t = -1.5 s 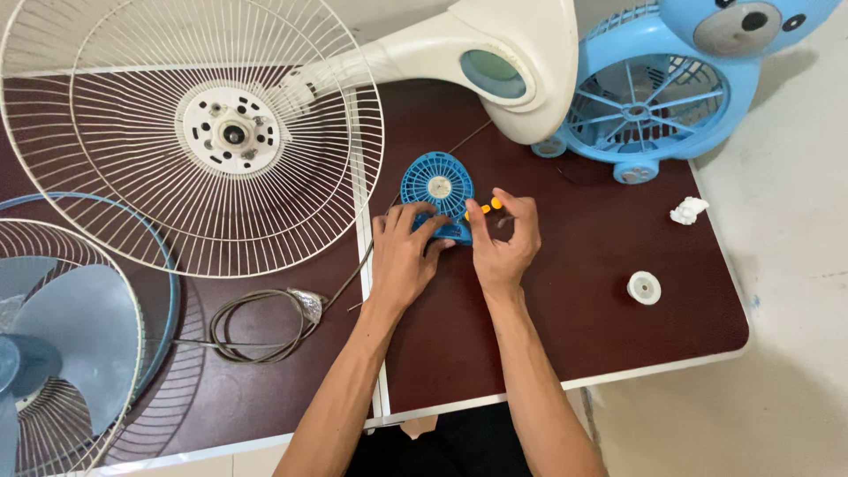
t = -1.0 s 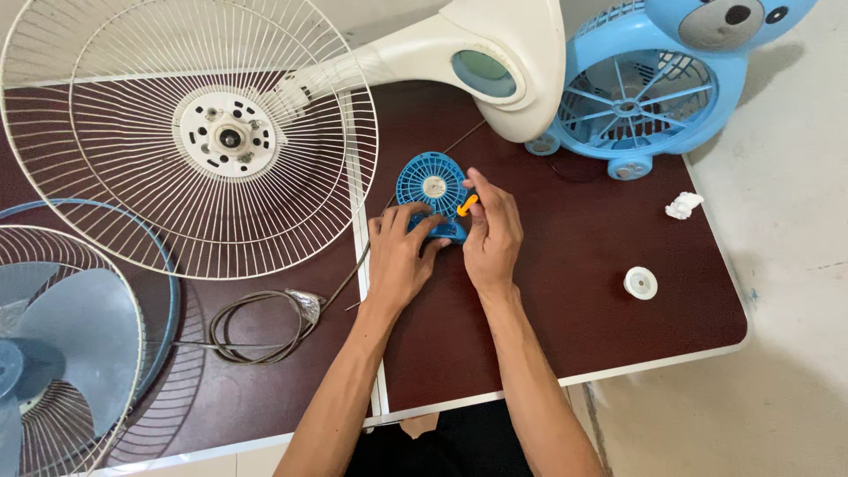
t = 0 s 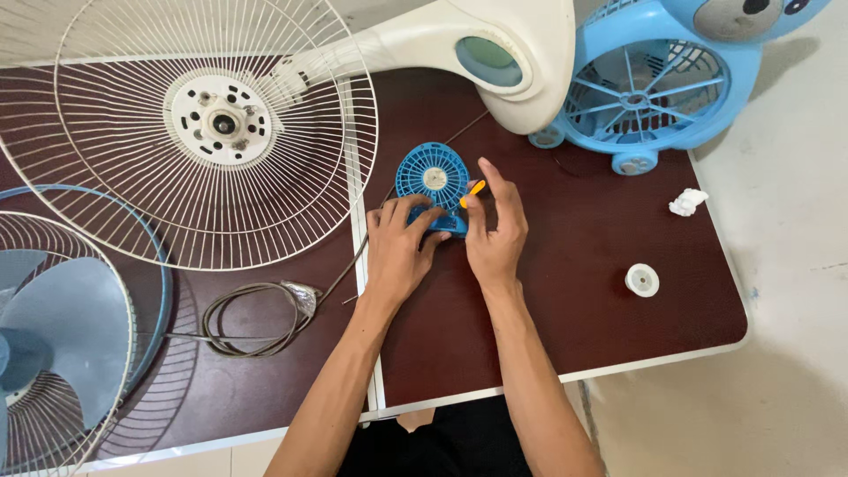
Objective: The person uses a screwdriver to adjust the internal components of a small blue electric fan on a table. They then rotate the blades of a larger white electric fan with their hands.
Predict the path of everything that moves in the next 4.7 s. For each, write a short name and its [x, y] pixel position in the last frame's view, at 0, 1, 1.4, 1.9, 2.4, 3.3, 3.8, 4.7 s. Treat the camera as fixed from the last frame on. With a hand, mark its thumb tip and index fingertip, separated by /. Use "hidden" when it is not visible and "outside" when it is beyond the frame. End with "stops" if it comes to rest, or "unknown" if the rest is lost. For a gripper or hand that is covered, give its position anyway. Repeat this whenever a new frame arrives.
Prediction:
right hand: [468, 193]/[482, 161] [459, 195]/[481, 173] [469, 193]/[468, 170] [465, 194]/[475, 167] [455, 197]/[475, 175] [465, 193]/[487, 174] [453, 197]/[471, 176] [455, 197]/[473, 176]

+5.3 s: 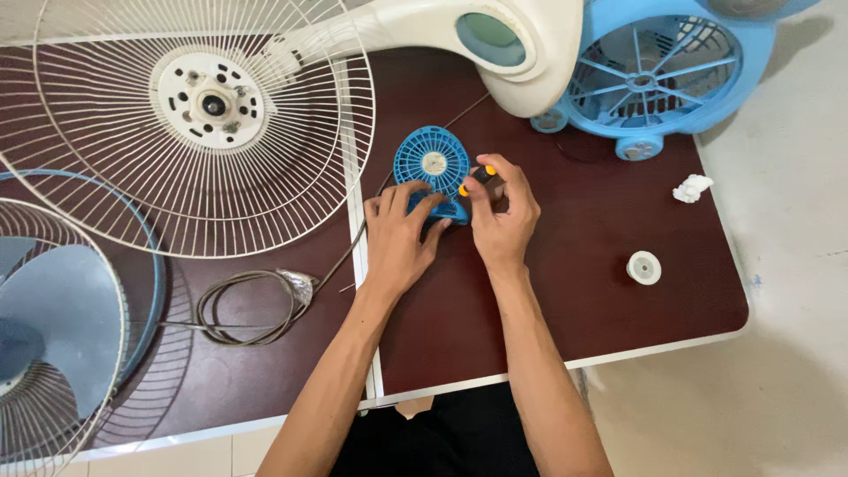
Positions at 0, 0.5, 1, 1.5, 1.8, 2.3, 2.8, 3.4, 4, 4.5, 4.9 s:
black and yellow screwdriver: [474, 182] [476, 180] [471, 179] [486, 178] [473, 181] [464, 183] [453, 181] [465, 179] hidden hidden hidden
left hand: [447, 224]/[444, 198] [447, 224]/[443, 199] [445, 224]/[442, 200] [445, 223]/[441, 200] [444, 224]/[441, 201] [440, 225]/[439, 204] [443, 226]/[439, 202] [442, 225]/[440, 202] [440, 223]/[439, 200] [434, 223]/[432, 200] [430, 222]/[430, 201]
right hand: [464, 177]/[481, 159] [478, 179]/[486, 154] [463, 180]/[482, 159] [483, 176]/[509, 147] [480, 176]/[482, 154] [460, 175]/[468, 161] [448, 174]/[447, 161] [449, 157]/[458, 166] [474, 136]/[456, 170] [443, 138]/[426, 163] [461, 128]/[478, 171]

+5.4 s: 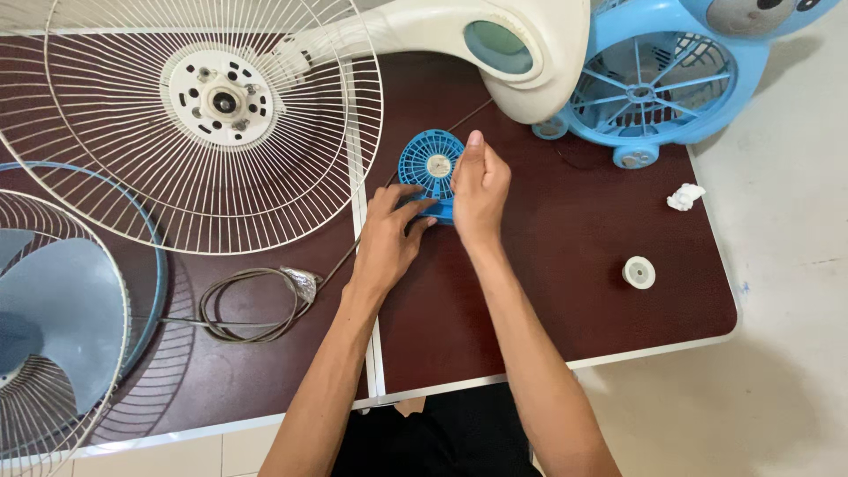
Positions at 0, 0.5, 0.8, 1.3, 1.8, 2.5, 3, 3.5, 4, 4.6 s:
black and yellow screwdriver: hidden [472, 176] [495, 172] [495, 174] [494, 176] [451, 214] [378, 263] [389, 258] [472, 228] [479, 195]
left hand: [431, 223]/[436, 201] [430, 223]/[433, 199] [432, 223]/[434, 199] [431, 222]/[431, 197] [433, 222]/[434, 196] [372, 222]/[377, 200] [313, 298]/[313, 282] [343, 301]/[337, 291] [367, 262]/[361, 256] [409, 192]/[411, 171]
right hand: [478, 135]/[461, 177] [455, 145]/[452, 173] [485, 138]/[483, 187] [493, 132]/[487, 177] [494, 143]/[471, 176] [444, 212]/[457, 173] [371, 258]/[368, 235] [385, 249]/[381, 234] [468, 211]/[470, 200] [501, 176]/[492, 155]

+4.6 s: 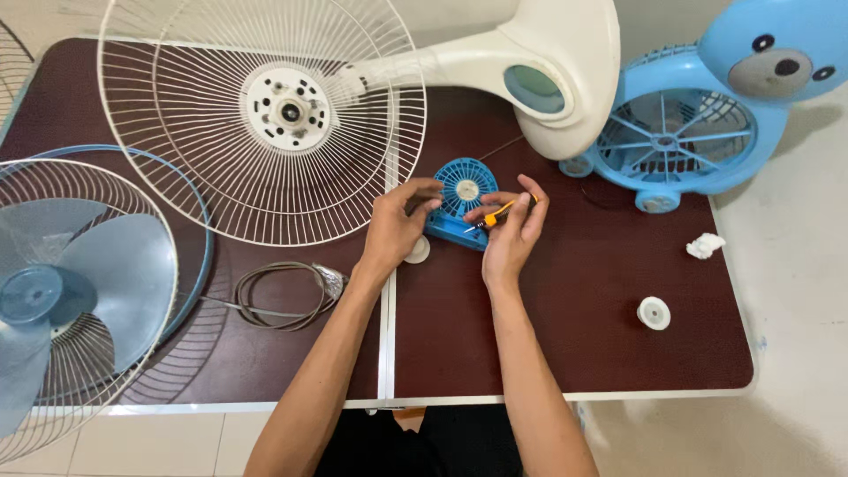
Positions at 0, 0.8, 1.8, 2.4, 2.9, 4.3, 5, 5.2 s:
black and yellow screwdriver: [504, 212] [502, 210] [511, 205] [508, 199] [489, 205] [466, 192] stops
left hand: [438, 202]/[443, 183] [435, 208]/[444, 195] [438, 224]/[440, 207] [444, 231]/[440, 213] [442, 236]/[432, 193] stops
right hand: [526, 195]/[520, 177] [527, 191]/[517, 175] [538, 190]/[524, 182] [514, 195]/[532, 173] [477, 203]/[500, 182] [459, 187]/[474, 165] [451, 193]/[476, 173] [454, 194]/[478, 171]

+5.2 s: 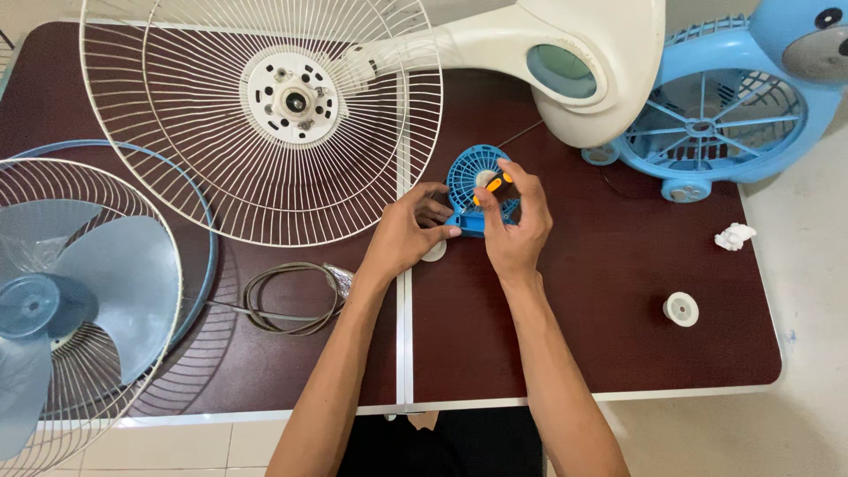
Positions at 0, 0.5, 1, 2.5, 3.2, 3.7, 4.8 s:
black and yellow screwdriver: [489, 189] [494, 196] [486, 195] [551, 169] [565, 190] [554, 201] [482, 185]
left hand: [460, 232]/[447, 188] [459, 233]/[447, 189] [460, 233]/[447, 190] [459, 232]/[450, 190] [467, 229]/[466, 191] [469, 232]/[464, 187] [457, 230]/[444, 186]
right hand: [475, 190]/[501, 165] [481, 193]/[513, 177] [473, 192]/[493, 168] [553, 190]/[544, 172] [552, 204]/[581, 176] [550, 214]/[559, 201] [471, 194]/[480, 178]

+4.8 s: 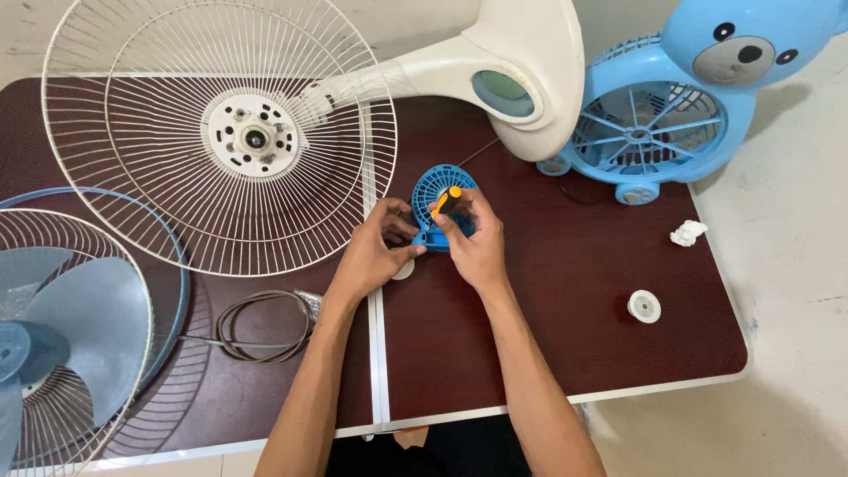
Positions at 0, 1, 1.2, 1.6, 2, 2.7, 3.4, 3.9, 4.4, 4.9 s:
left hand: [426, 249]/[410, 208] [403, 229]/[402, 208] [388, 215]/[386, 201] [382, 212]/[381, 200] [383, 213]/[382, 201] stops
right hand: [434, 213]/[443, 198] [418, 226]/[438, 217] [426, 220]/[434, 208] [429, 218]/[443, 189] [442, 214]/[446, 184] [441, 212]/[432, 197] [422, 222]/[433, 215] [436, 218]/[431, 211] [421, 224]/[443, 223] [424, 218]/[439, 196]

